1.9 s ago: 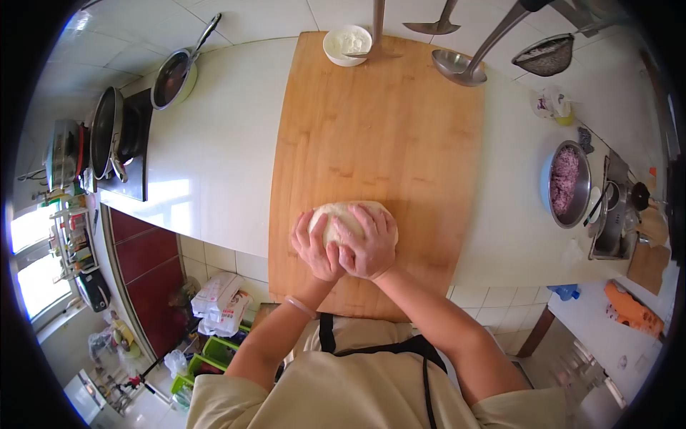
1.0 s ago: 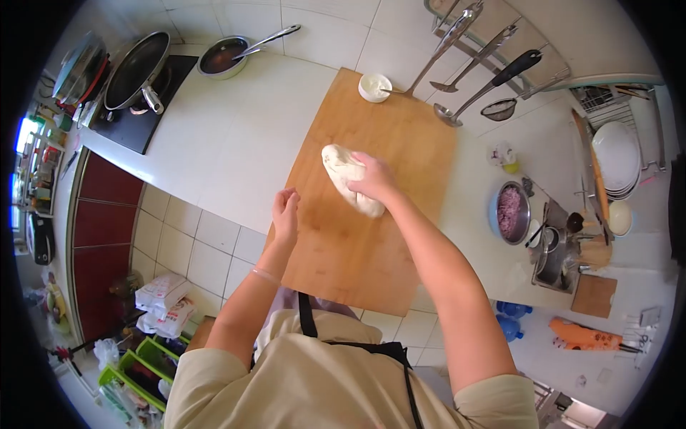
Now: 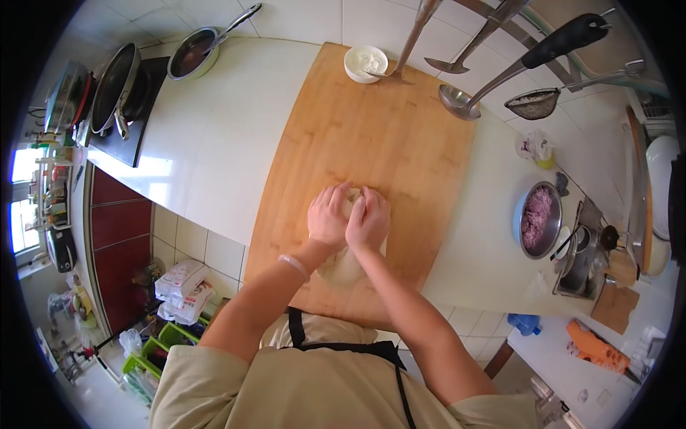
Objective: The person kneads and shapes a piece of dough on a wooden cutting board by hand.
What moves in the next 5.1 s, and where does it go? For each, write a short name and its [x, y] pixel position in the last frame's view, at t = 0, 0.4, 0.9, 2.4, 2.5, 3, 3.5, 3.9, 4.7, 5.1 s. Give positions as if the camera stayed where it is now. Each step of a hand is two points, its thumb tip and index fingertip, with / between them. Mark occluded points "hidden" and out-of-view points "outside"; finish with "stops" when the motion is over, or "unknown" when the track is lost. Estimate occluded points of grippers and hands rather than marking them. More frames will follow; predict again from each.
white dough: [350, 238] [341, 272] [348, 280] [349, 254] [353, 241] [357, 221] [335, 279] [341, 245] [331, 212] [352, 288]
left hand: [359, 203]/[350, 186] [368, 204]/[357, 204] [363, 294]/[361, 275] [355, 273]/[355, 252] [364, 255]/[360, 234] [383, 198]/[371, 193] [332, 286]/[331, 266] [337, 255]/[337, 232] [269, 190]/[272, 177] [354, 266]/[351, 240]
right hand: [358, 200]/[364, 189] [380, 226]/[360, 233] [355, 297]/[354, 277] [351, 276]/[355, 248] [359, 259]/[362, 231] [392, 191]/[391, 183] [340, 288]/[342, 271] [343, 257]/[347, 236] [334, 243]/[332, 194] [352, 286]/[377, 264]

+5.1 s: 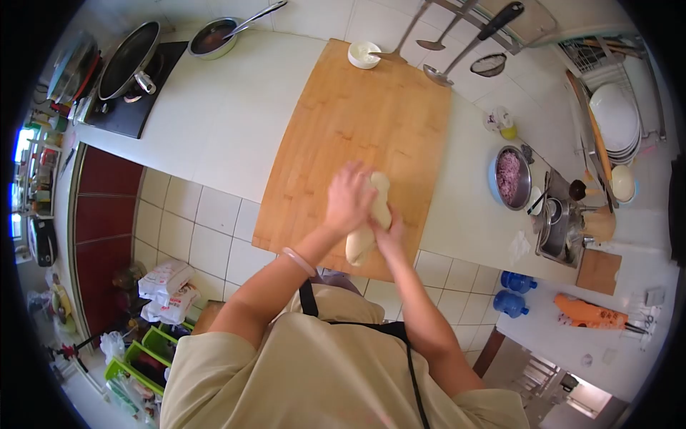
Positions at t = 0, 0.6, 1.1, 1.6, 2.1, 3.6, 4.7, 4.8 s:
white dough: [368, 218] [374, 207] [363, 212] [353, 242] [363, 179] [369, 158] [369, 168] [370, 159]
left hand: [372, 190]/[368, 166] [383, 187]/[382, 168] [380, 160]/[371, 150] [349, 277]/[345, 259] [377, 177]/[371, 162] [391, 141]/[389, 128] [368, 177]/[364, 160] [371, 163]/[367, 148]
right hand: [367, 217]/[384, 203] [374, 178]/[387, 168] [393, 165]/[381, 172] [346, 279]/[342, 259] [378, 179]/[373, 161] [394, 146]/[388, 136] [374, 179]/[372, 164] [378, 163]/[375, 149]

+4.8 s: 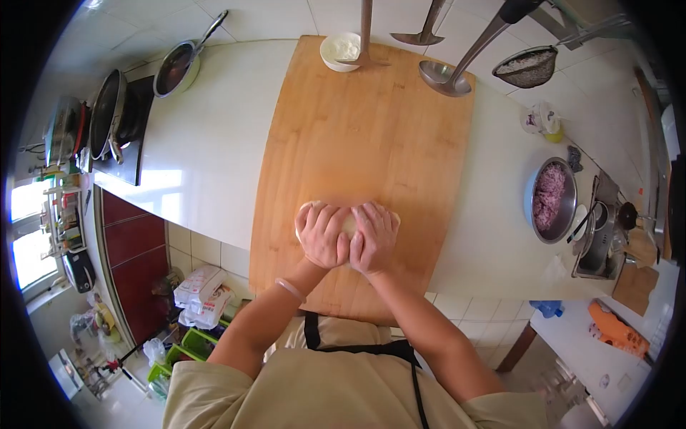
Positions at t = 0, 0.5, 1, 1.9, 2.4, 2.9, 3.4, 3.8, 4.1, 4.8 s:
white dough: [347, 222] [351, 195] [310, 274] [290, 191] [313, 242] [329, 277] [329, 235] [320, 280] [324, 289] [338, 226]
left hand: [347, 230]/[345, 203] [366, 143]/[360, 140] [301, 293]/[297, 269] [251, 137]/[261, 132] [248, 234]/[251, 221] [340, 256]/[330, 226] [337, 187]/[328, 177] [330, 229]/[325, 215] [339, 304]/[337, 287] [360, 205]/[359, 188]
right hand: [356, 228]/[356, 204] [382, 151]/[382, 147] [303, 294]/[301, 276] [268, 162]/[275, 145] [305, 243]/[324, 214] [320, 262]/[337, 234] [331, 182]/[340, 175] [354, 233]/[346, 217] [328, 302]/[327, 283] [364, 193]/[364, 181]

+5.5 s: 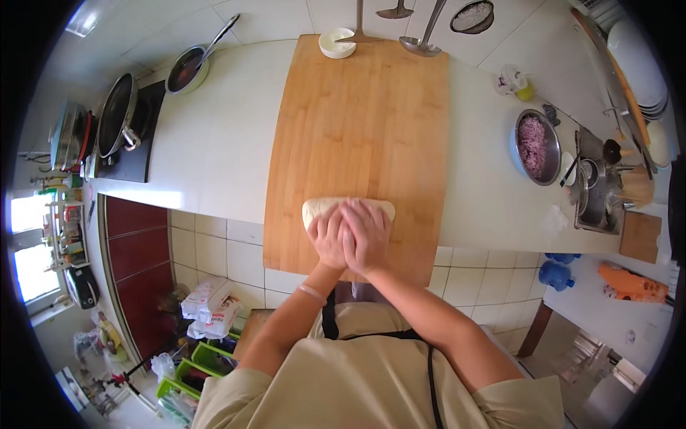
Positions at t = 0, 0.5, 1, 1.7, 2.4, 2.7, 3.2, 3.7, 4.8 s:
white dough: [348, 217] [354, 168] [354, 161] [346, 206] [348, 126] [342, 148] [334, 197] [337, 152] [350, 209]
left hand: [355, 227]/[348, 208] [362, 177]/[355, 161] [368, 130]/[360, 122] [341, 228]/[335, 205] [347, 113]/[345, 104] [339, 109]/[334, 113] [328, 208]/[320, 186] [329, 132]/[327, 122] [305, 192]/[295, 179]
right hand: [344, 228]/[345, 208] [357, 177]/[354, 156] [368, 119]/[372, 112] [350, 226]/[347, 206] [353, 115]/[354, 103] [353, 117]/[356, 121] [333, 209]/[337, 186] [341, 133]/[344, 120] [358, 207]/[361, 190]

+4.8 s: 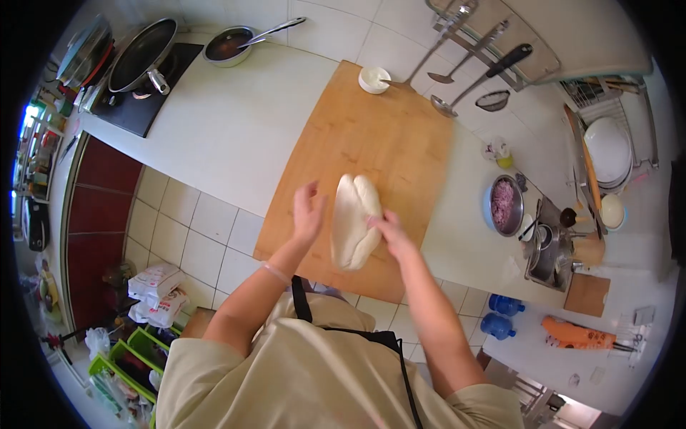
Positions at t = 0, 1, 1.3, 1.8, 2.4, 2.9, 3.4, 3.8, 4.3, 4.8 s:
white dough: [356, 221] [361, 208] [359, 220] [361, 242] [369, 199] [357, 211] [354, 231] [359, 207] [366, 183] [354, 217]
left hand: [323, 196]/[315, 182] [379, 181]/[375, 165] [378, 173]/[362, 158] [377, 250]/[375, 233] [383, 195]/[380, 185] [387, 169]/[378, 168] [364, 247]/[364, 230] [372, 221]/[373, 208] [392, 173]/[391, 169] [363, 184]/[354, 185]
right hand: [366, 219]/[367, 207] [389, 172]/[383, 169] [398, 174]/[388, 171] [376, 240]/[373, 227] [384, 190]/[381, 178] [397, 171]/[401, 171] [356, 240]/[361, 223] [370, 211]/[372, 195] [395, 157]/[392, 151] [381, 184]/[380, 179]

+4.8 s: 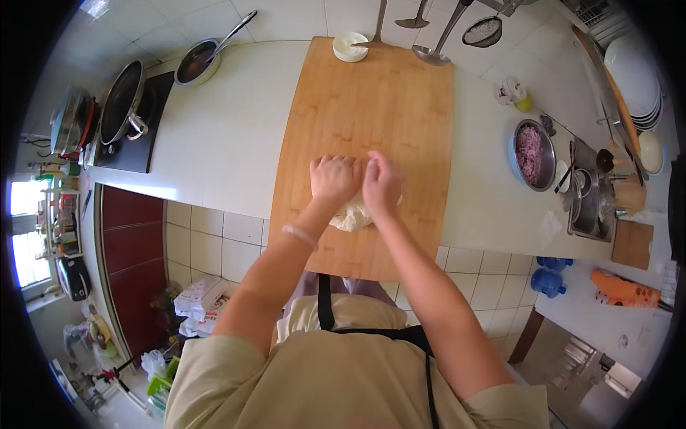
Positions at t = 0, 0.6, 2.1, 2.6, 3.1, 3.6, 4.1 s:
white dough: [354, 204] [361, 187] [360, 118] [354, 126] [354, 164] [357, 120] [359, 122]
left hand: [355, 165]/[349, 167] [361, 204]/[353, 186] [359, 87]/[357, 93] [355, 93]/[353, 98] [354, 173]/[350, 154] [357, 85]/[356, 90] [350, 97]/[338, 105]
right hand: [374, 161]/[374, 155] [367, 204]/[362, 187] [369, 83]/[369, 88] [367, 100]/[367, 99] [360, 176]/[361, 158] [368, 87]/[368, 87] [374, 144]/[374, 152]

